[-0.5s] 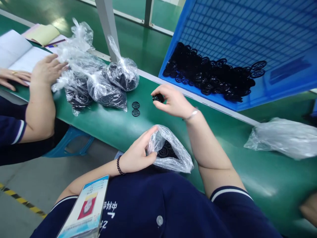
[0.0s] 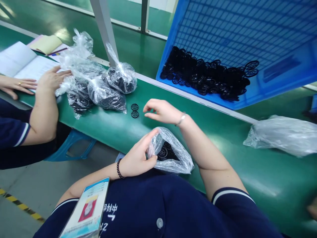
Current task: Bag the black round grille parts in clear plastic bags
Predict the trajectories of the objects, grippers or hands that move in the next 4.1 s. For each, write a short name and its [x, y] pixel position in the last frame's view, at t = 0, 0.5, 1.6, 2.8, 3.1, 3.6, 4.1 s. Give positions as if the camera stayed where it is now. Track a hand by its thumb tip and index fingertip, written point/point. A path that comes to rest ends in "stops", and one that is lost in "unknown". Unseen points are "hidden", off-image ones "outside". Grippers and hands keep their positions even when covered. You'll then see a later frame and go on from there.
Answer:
clear plastic bag of black grille parts: [170, 152] [169, 149] [186, 158] [213, 141] [228, 151] [241, 130] [199, 132]
black round grille part: [135, 114] [141, 113] hidden hidden hidden hidden hidden
left hand: [153, 155]/[158, 128] [153, 152]/[157, 126] [157, 146]/[174, 135] [190, 136]/[199, 124] [206, 131]/[185, 138] [215, 72]/[186, 96] [162, 121]/[163, 71]
right hand: [145, 115]/[144, 114] [138, 115]/[136, 110] [216, 160]/[215, 144] outside/[311, 100] [304, 122]/[280, 111] outside [249, 154]/[274, 112]

